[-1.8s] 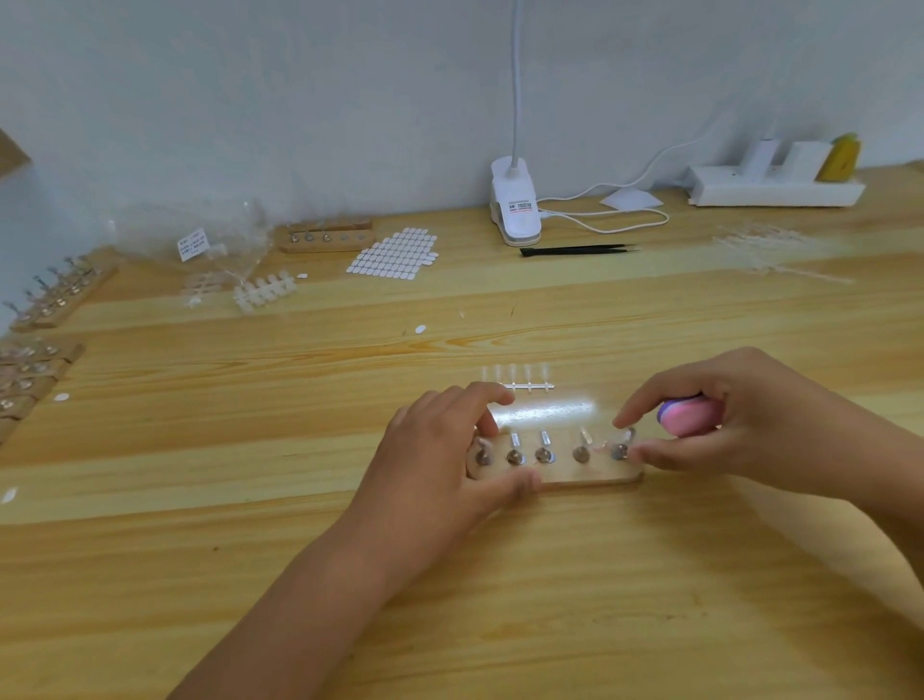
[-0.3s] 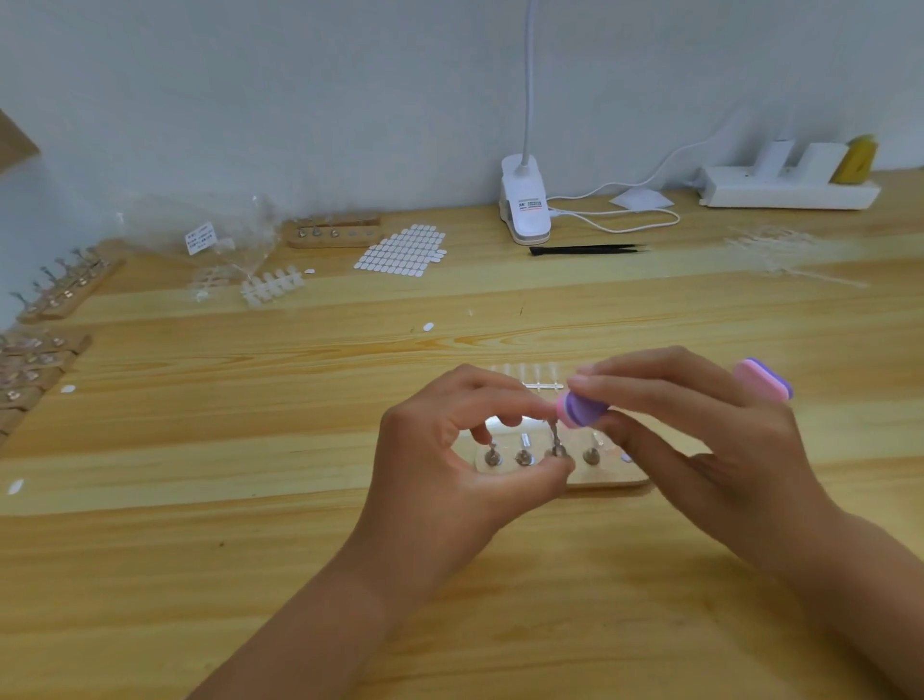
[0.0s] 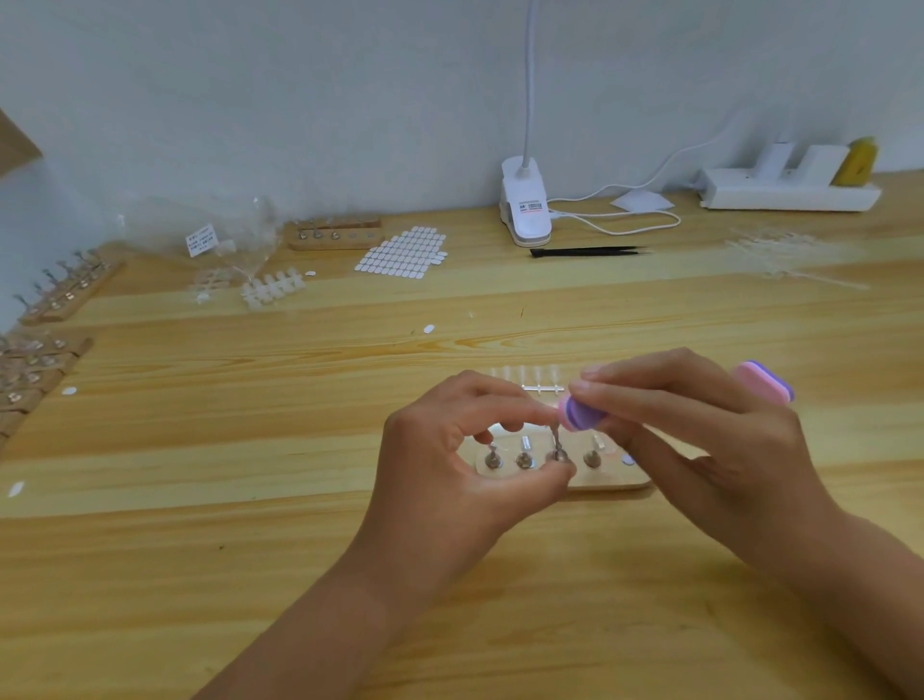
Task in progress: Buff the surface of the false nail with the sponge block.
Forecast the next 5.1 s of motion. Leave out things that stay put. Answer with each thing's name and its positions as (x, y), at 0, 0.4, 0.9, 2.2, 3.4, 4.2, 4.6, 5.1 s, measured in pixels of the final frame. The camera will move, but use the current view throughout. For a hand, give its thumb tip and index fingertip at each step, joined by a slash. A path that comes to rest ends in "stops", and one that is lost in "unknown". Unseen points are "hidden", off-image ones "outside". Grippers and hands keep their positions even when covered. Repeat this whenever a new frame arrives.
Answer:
pink and purple sponge block: (583, 411) (542, 443) (597, 391) (597, 428) (587, 413) (610, 439) (598, 405) (618, 377)
false nail on metal stand: (557, 442) (557, 438) (557, 433) (579, 439) (559, 418) (559, 419) (560, 410) (537, 391)
left hand: (569, 467)/(564, 412) (567, 466)/(557, 412) (565, 458)/(564, 404) (596, 466)/(588, 395) (579, 457)/(575, 405) (570, 436)/(584, 404) (565, 432)/(586, 404) (530, 408)/(559, 413)
right hand: (605, 408)/(585, 371) (582, 430)/(548, 400) (616, 395)/(605, 359) (610, 415)/(618, 379) (600, 411)/(599, 376) (601, 429)/(620, 392) (603, 406)/(618, 375) (625, 386)/(632, 353)

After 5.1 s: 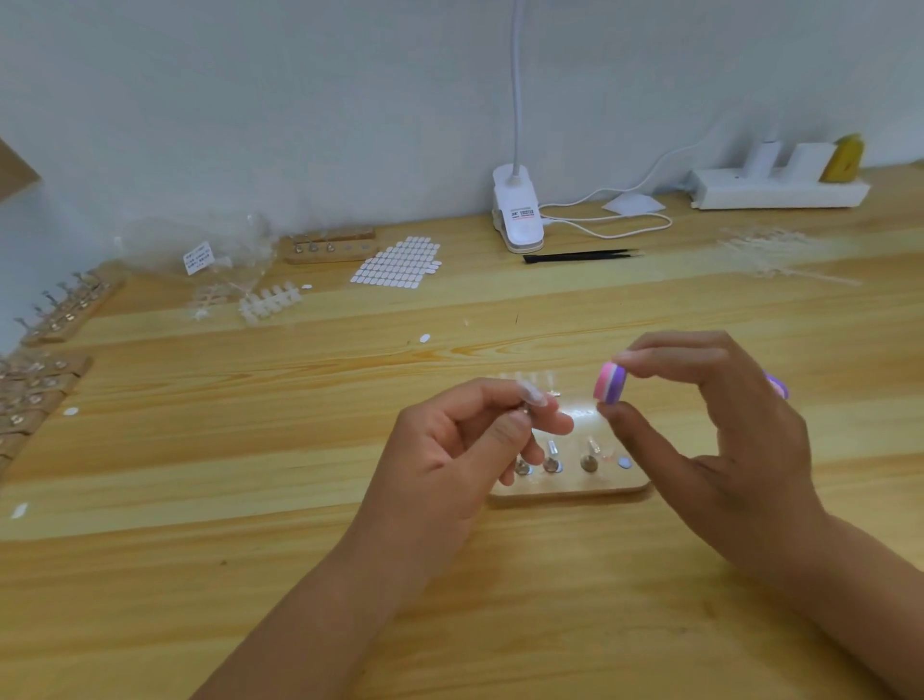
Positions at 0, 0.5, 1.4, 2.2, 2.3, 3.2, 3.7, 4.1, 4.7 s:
pink and purple sponge block: (609, 382) (563, 446) (561, 447) (570, 427) (575, 424) (586, 406) (560, 455) (581, 429) (578, 413)
false nail on metal stand: (530, 398) (547, 418) (544, 423) (537, 426) (536, 429) (548, 425) (542, 426) (542, 433) (536, 419)
left hand: (524, 416)/(552, 420) (554, 428)/(570, 439) (553, 431)/(568, 445) (532, 439)/(556, 462) (527, 442)/(553, 466) (534, 433)/(567, 455) (547, 432)/(557, 488) (545, 440)/(549, 486) (539, 421)/(535, 470)
right hand: (616, 391)/(621, 359) (588, 427)/(579, 401) (585, 431)/(566, 405) (587, 423)/(583, 400) (592, 421)/(587, 401) (610, 400)/(588, 371) (599, 425)/(574, 396) (610, 413)/(571, 394) (600, 409)/(585, 377)

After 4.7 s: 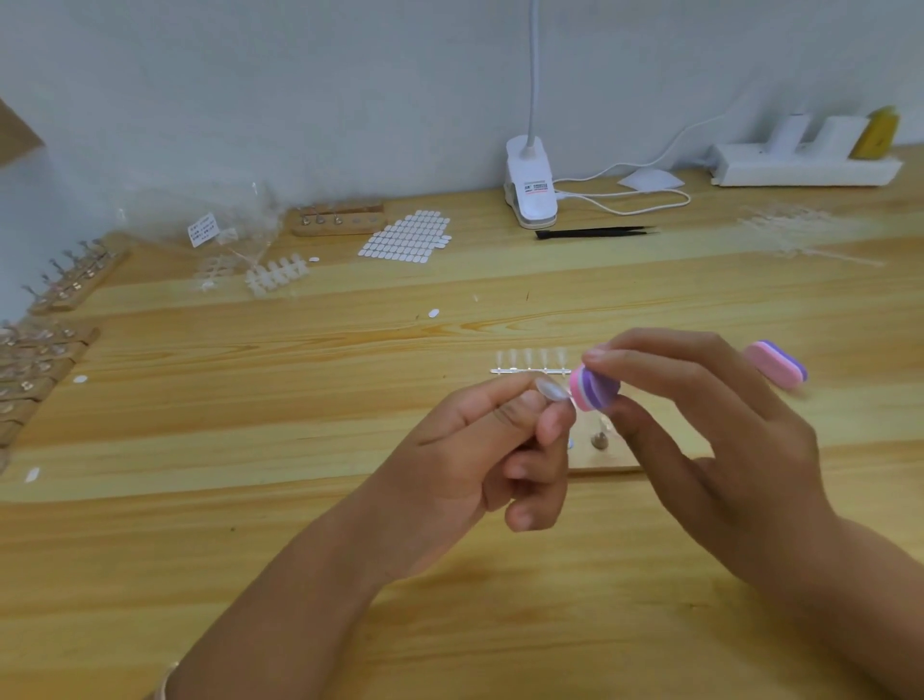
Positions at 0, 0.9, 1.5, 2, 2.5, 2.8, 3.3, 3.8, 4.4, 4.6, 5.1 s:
pink and purple sponge block: (593, 387) (589, 391) (584, 395) (581, 402) (562, 426) (597, 391) (581, 392) (591, 378) (606, 374) (589, 391) (598, 407)
false nail on metal stand: (550, 391) (554, 395) (548, 391) (547, 394) (549, 398) (551, 391) (554, 401) (558, 402) (564, 397) (558, 400) (567, 413)
left hand: (553, 393)/(548, 443) (540, 396)/(549, 456) (543, 395)/(549, 455) (541, 396)/(545, 455) (547, 399)/(549, 460) (544, 400)/(561, 451) (563, 421)/(574, 442) (571, 423)/(583, 446) (573, 413)/(602, 441) (567, 413)/(595, 452) (569, 424)/(604, 466)
right hand: (616, 383)/(602, 350) (613, 385)/(599, 359) (606, 390)/(592, 368) (601, 400)/(583, 386) (592, 415)/(568, 402) (616, 390)/(607, 376) (606, 394)/(594, 372) (612, 380)/(607, 360) (624, 374)/(614, 349) (624, 382)/(591, 364) (629, 387)/(589, 376)

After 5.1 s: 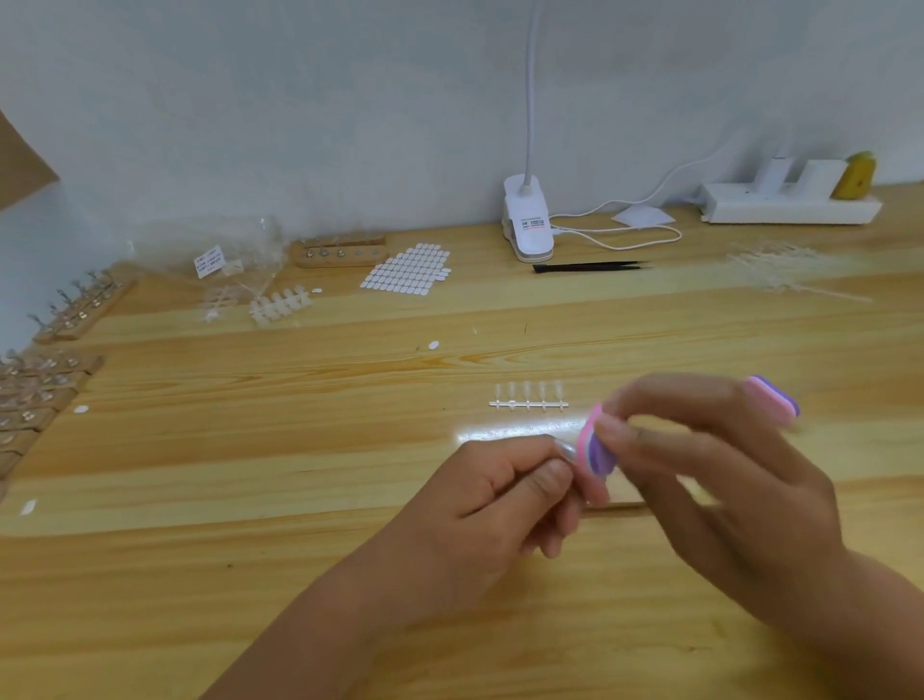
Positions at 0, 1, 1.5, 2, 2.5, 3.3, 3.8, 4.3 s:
pink and purple sponge block: (596, 445) (568, 452) (576, 430) (576, 424) (557, 463) (593, 417) (569, 468) (594, 432)
false nail on metal stand: (566, 450) (554, 451) (549, 452) (558, 450) (554, 442) (547, 427) (559, 434) (566, 438)
left hand: (568, 462)/(603, 505) (564, 455)/(570, 449) (553, 450)/(564, 451) (556, 455)/(566, 453) (554, 449)/(561, 430) (555, 441)/(559, 440) (569, 440)/(570, 448) (578, 451)/(572, 461)
right hand: (626, 425)/(587, 414) (622, 441)/(552, 417) (617, 429)/(566, 396) (616, 417)/(571, 390) (591, 446)/(558, 424) (611, 416)/(591, 390) (594, 455)/(583, 421) (609, 429)/(605, 396)

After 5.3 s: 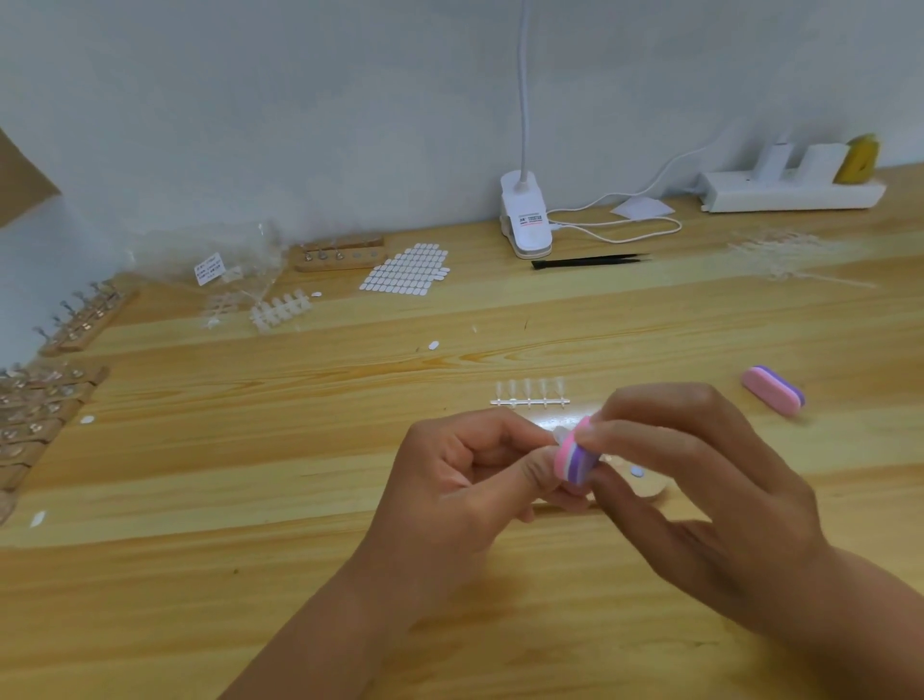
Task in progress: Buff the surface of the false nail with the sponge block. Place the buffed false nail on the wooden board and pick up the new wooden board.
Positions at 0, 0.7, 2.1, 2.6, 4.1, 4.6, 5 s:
pink and purple sponge block: (577, 453) (589, 427) (580, 434) (577, 448) hidden (673, 392) (673, 392)
false nail on metal stand: (560, 436) (553, 427) (547, 426) (552, 432) (651, 465) (731, 411) outside
rounded wooden board with nail stands: (575, 488) (575, 488) (575, 488) (575, 488) (575, 488) (621, 454) (911, 239)
left hand: (572, 448)/(569, 458) (540, 426)/(567, 465) (543, 429)/(557, 485) (545, 431)/(563, 489) (546, 469)/(530, 434) (577, 494)/(568, 423) (745, 344)/(735, 308)
right hand: (596, 445)/(583, 423) (609, 423)/(598, 396) (602, 423)/(590, 398) (604, 434)/(593, 403) (633, 480)/(625, 461) (691, 512)/(683, 452) outside

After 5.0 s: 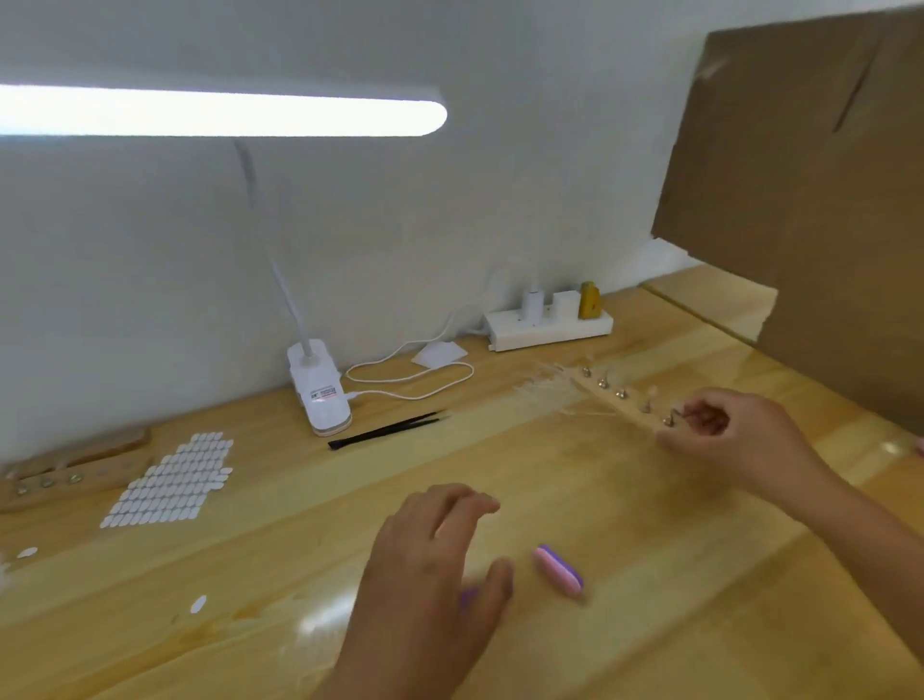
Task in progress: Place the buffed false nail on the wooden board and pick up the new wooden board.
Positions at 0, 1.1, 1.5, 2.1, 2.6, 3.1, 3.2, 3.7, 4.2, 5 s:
pink and purple sponge block: (468, 596) (468, 596) (468, 596) hidden hidden outside outside outside (410, 517) hidden
false nail on metal stand: (670, 417) (736, 302) (724, 314) hidden hidden hidden hidden hidden hidden hidden
rounded wooden board with nail stands: (624, 401) (724, 299) (712, 311) hidden hidden hidden hidden hidden hidden hidden
left hand: (511, 564)/(503, 509) (707, 462)/(711, 427) (438, 438)/(461, 444) unknown
right hand: (649, 440)/(668, 425) (701, 323)/(721, 327) (586, 402)/(580, 407) unknown

